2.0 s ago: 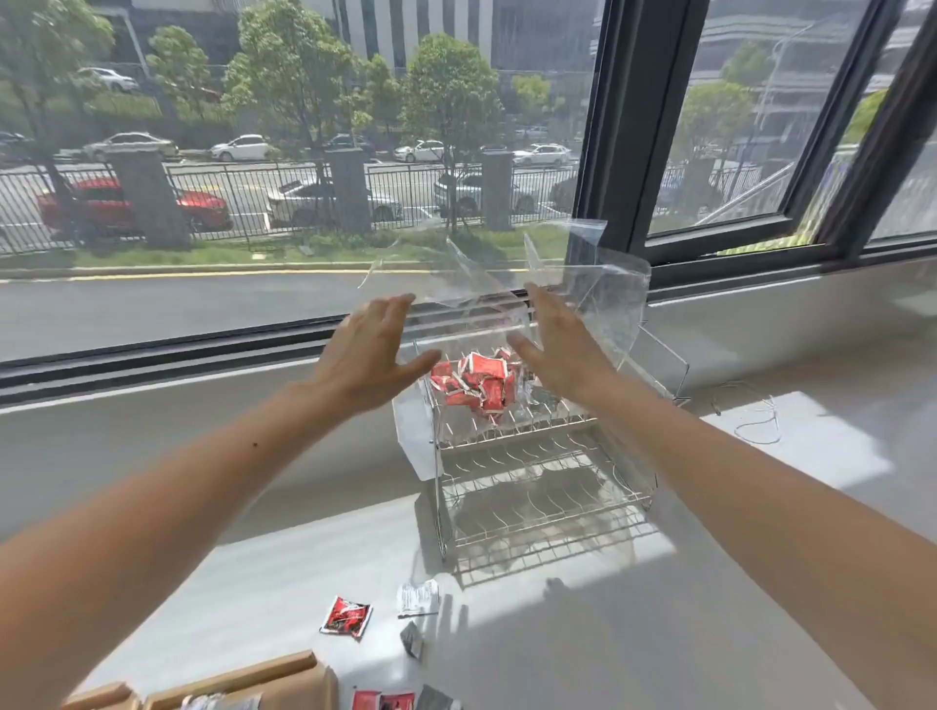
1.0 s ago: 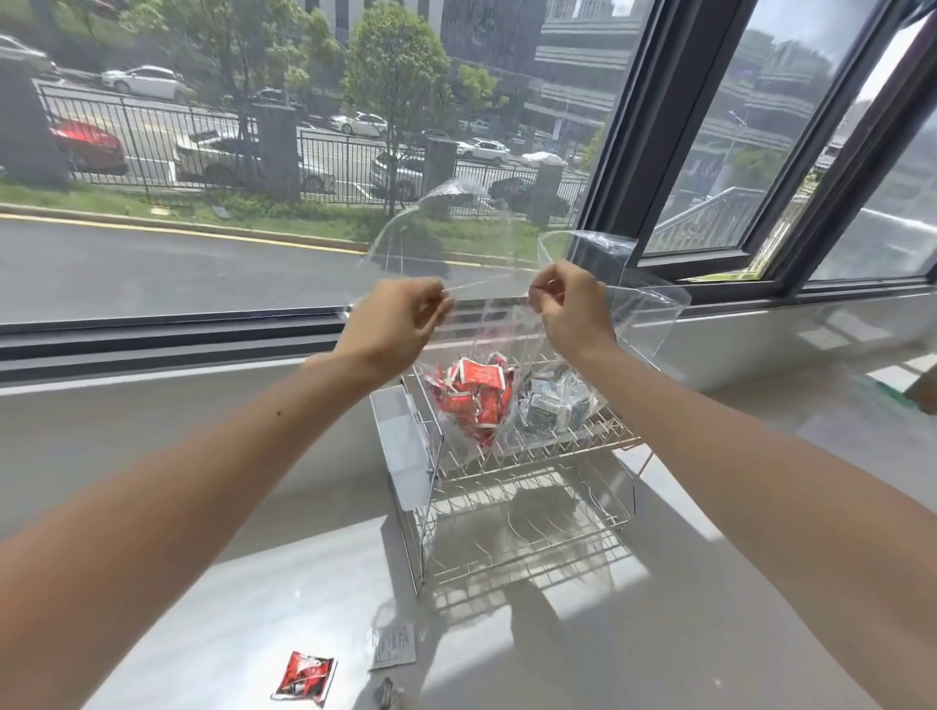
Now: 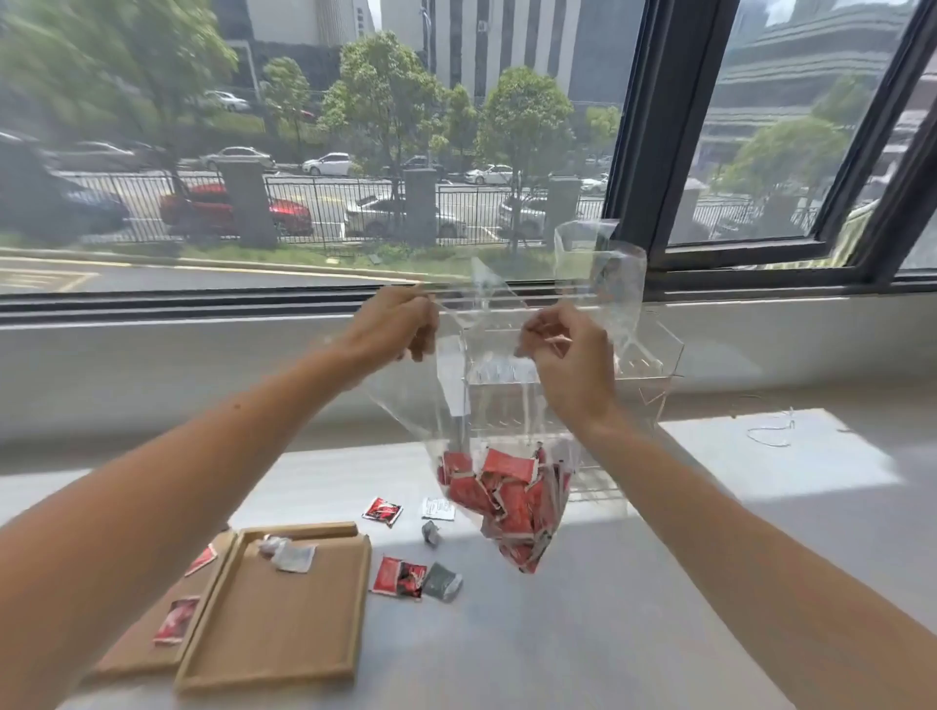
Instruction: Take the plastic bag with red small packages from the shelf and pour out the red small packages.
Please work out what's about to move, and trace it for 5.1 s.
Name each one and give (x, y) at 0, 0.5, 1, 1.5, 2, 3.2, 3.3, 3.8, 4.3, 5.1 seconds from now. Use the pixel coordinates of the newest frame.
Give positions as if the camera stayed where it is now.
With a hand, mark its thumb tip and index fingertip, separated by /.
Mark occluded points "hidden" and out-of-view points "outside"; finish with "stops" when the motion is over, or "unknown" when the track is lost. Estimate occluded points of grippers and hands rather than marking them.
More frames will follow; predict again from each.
clear plastic bag for red packets: (483, 417) (347, 518) (188, 566) (69, 611) (63, 615) (152, 580) (164, 587) (189, 577) (193, 561) (201, 537)
bunch of red packets: (508, 501) (387, 634) outside outside outside (209, 583) (226, 570) (229, 538) (204, 532) (189, 516)
left hand: (425, 317)/(434, 336) (220, 382)/(216, 396) (47, 443)/(42, 494) outside outside (6, 470)/outside outside outside outside (6, 488)/outside
right hand: (525, 335)/(525, 329) (376, 488)/(364, 484) (159, 608)/(116, 632) outside (178, 656)/(200, 651) (276, 595)/(268, 591) (288, 578)/(279, 575) (289, 528)/(269, 535) (289, 510)/(275, 511) (285, 481)/(271, 488)

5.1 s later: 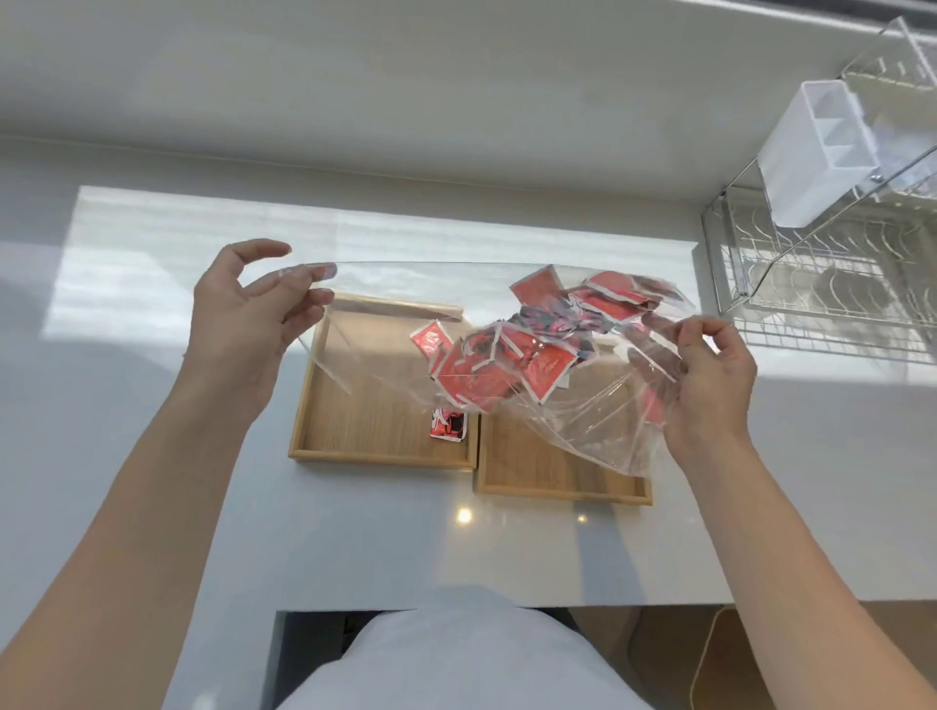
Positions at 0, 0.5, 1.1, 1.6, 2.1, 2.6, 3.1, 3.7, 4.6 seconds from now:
clear plastic bag for red packets: (490, 344) (478, 350) (488, 348) (494, 350) (501, 343) (523, 349) (532, 323) (573, 296) (532, 281)
bunch of red packets: (534, 340) (494, 354) (432, 372) (415, 384) (387, 387) (389, 388) (401, 387) stops
left hand: (303, 266)/(283, 247) (292, 268)/(275, 250) (299, 267)/(282, 249) (309, 269)/(292, 252) (289, 258)/(269, 242) (296, 283)/(277, 265) (292, 281)/(269, 267) (309, 285)/(306, 259) (343, 242)/(364, 201)
right hand: (676, 318)/(673, 330) (650, 323)/(650, 336) (652, 317)/(652, 332) (683, 312)/(679, 325) (687, 285)/(684, 303) (694, 297)/(706, 315) (681, 267)/(666, 275) (764, 235)/(717, 212) (655, 302)/(657, 275)

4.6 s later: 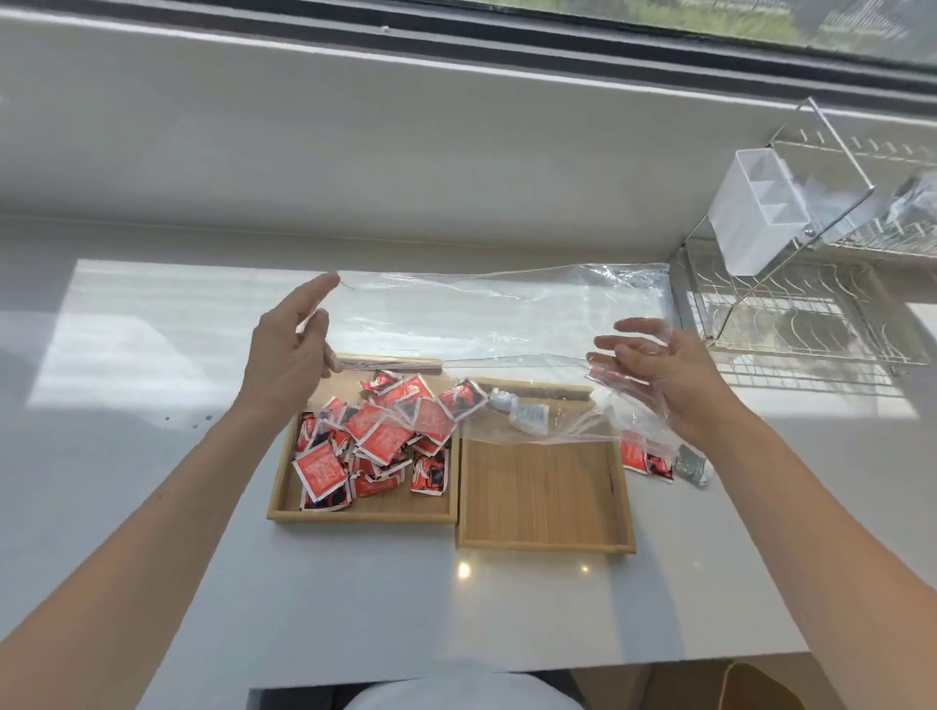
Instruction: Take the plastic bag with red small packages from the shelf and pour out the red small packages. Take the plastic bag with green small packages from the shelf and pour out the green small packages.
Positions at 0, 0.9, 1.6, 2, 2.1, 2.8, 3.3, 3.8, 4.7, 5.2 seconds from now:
clear plastic bag for red packets: (505, 334) (476, 299) (484, 314) (502, 325) stops
clear plastic bag for green packets: hidden hidden hidden outside outside outside outside outside (899, 351) (624, 423)
bunch of gray-green packets: (915, 202) (915, 202) (915, 202) (915, 202) (915, 202) (915, 202) (915, 202) outside (801, 420) (568, 480)
left hand: (320, 308)/(339, 270) (481, 267)/(460, 240) (492, 305)/(472, 265) (567, 245)/(557, 213) (616, 226)/(606, 192) outside outside outside outside outside
right hand: (616, 352)/(615, 328) (535, 271)/(550, 238) (533, 303)/(538, 271) (656, 244)/(674, 203) (711, 230)/(736, 182) outside outside outside outside (680, 516)/(650, 529)

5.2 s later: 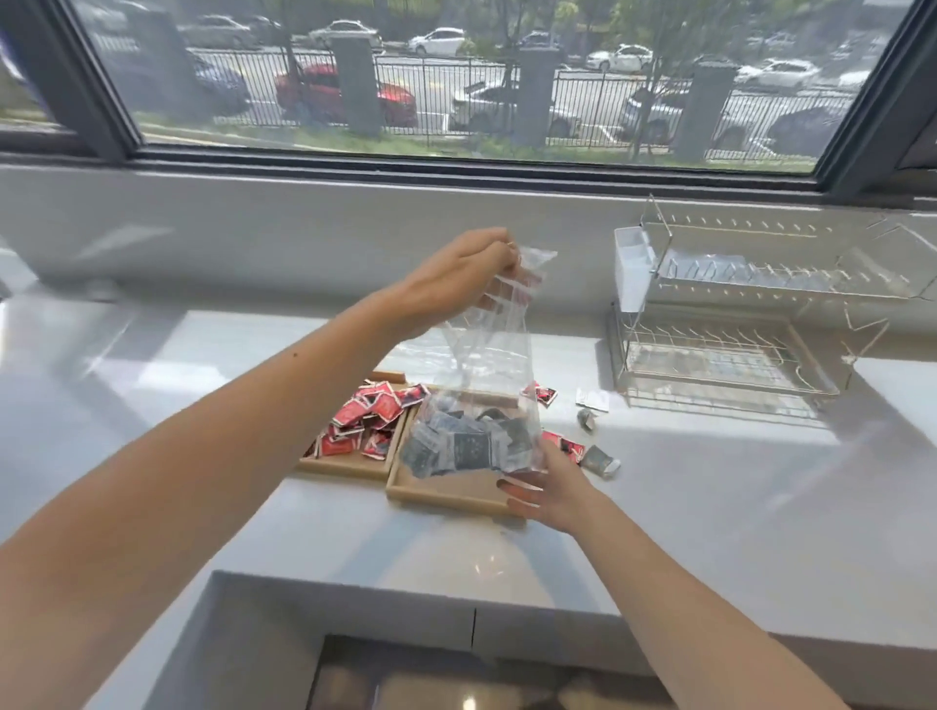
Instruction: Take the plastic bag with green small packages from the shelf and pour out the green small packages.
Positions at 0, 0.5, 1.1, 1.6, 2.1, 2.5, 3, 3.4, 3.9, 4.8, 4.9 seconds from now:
clear plastic bag for green packets: (480, 373) (398, 386) (438, 391) (491, 365) (534, 364) (543, 375) (554, 373) (547, 377) (529, 380) (508, 389) (509, 390)
bunch of gray-green packets: (468, 444) (398, 447) (438, 471) (506, 432) (565, 420) (574, 422) (599, 417) (592, 425) (567, 418) (550, 416) (544, 416)
left hand: (504, 253)/(509, 274) (412, 302)/(374, 292) (435, 271)/(465, 257) (492, 242)/(460, 228) (476, 297)/(479, 293) (495, 271)/(493, 290) (482, 274)/(484, 286) (471, 279)/(475, 293) (433, 300)/(448, 315) (403, 328)/(419, 346) (402, 330)/(417, 347)
right hand: (521, 443)/(505, 458) (431, 434)/(404, 470) (450, 453)/(431, 480) (526, 430)/(522, 423) (605, 415)/(605, 413) (625, 406)/(619, 406) (651, 395)/(643, 394) (644, 384)/(639, 384) (633, 368)/(630, 369) (617, 349)/(612, 357) (615, 345)/(610, 354)

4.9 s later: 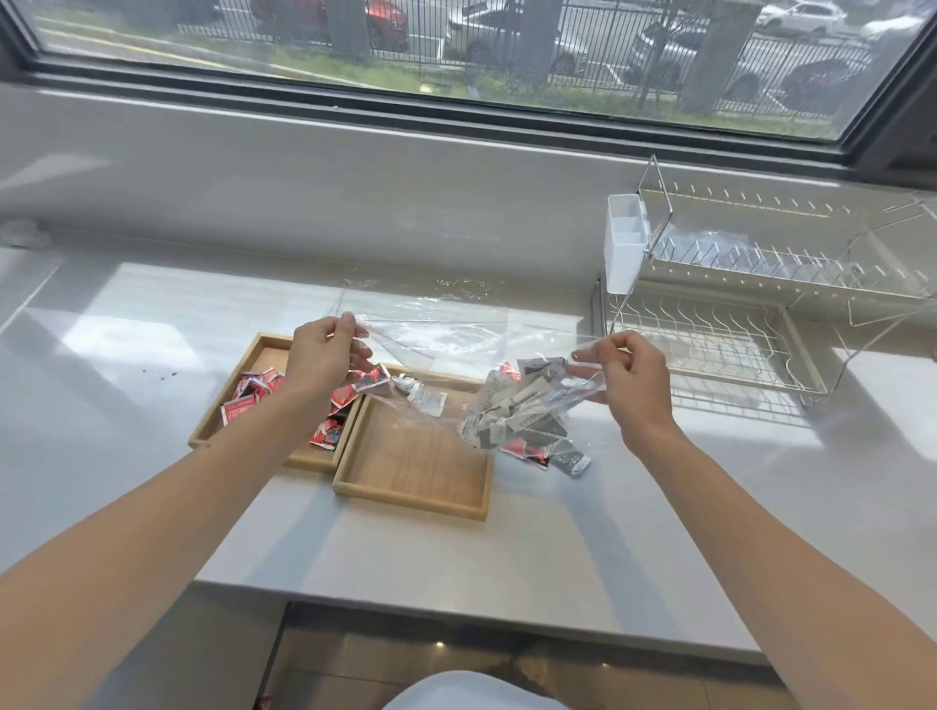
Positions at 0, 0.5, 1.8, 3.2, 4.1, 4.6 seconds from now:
clear plastic bag for green packets: (476, 381) (476, 372) (488, 381) (478, 355) (474, 361) (463, 352)
bunch of gray-green packets: (515, 407) (521, 394) (507, 403) (452, 416) (434, 423) (424, 432)
left hand: (348, 314)/(365, 335) (345, 315)/(361, 338) (349, 347)/(368, 362) (344, 346)/(363, 359) (331, 352)/(354, 365) (329, 375)/(350, 389)
right hand: (597, 343)/(590, 354) (603, 332)/(594, 341) (596, 305)/(586, 317) (577, 268)/(569, 285) (563, 255)/(551, 274) (546, 248)/(524, 253)

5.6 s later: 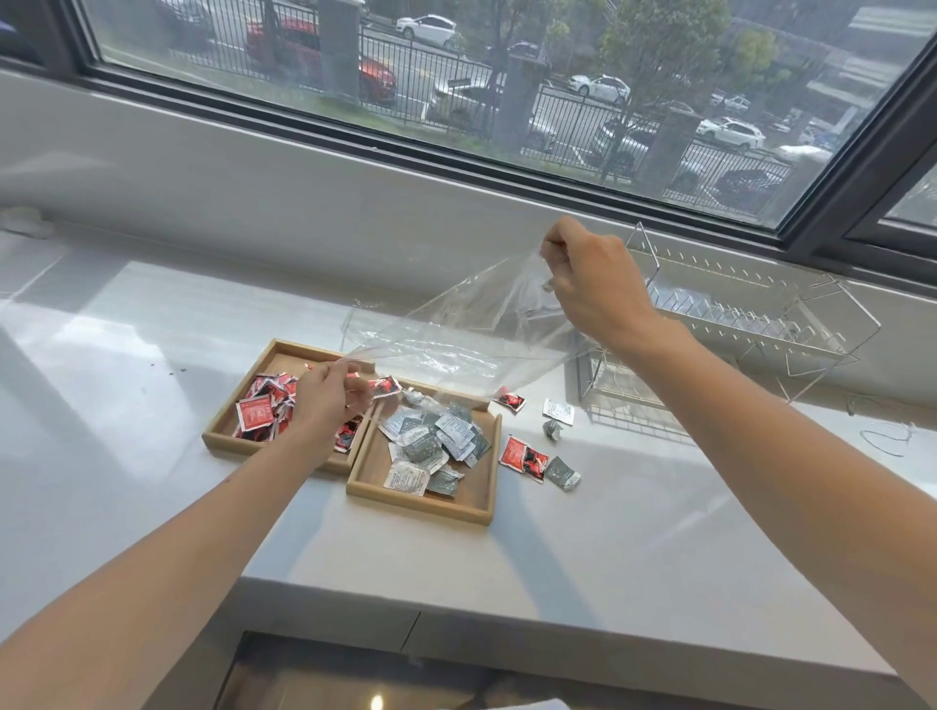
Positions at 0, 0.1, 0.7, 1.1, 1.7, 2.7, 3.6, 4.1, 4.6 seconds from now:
clear plastic bag for green packets: (476, 329) (475, 330) (471, 316) (491, 295) (479, 266) (485, 265) (451, 294) (444, 324) (436, 338)
left hand: (342, 369)/(363, 373) (340, 360)/(355, 359) (373, 309)/(353, 301) (503, 245)/(500, 226) (468, 227)/(468, 228) (456, 224)/(456, 232) (411, 256)/(403, 253) (446, 309)/(437, 290) (435, 335)/(430, 313)
right hand: (553, 246)/(550, 253) (551, 253)/(551, 259) (564, 298)/(560, 290) (552, 283)/(537, 282) (562, 255)/(549, 240) (556, 231)/(541, 220) (529, 309)/(524, 297) (492, 332)/(506, 322) (463, 339)/(470, 323)

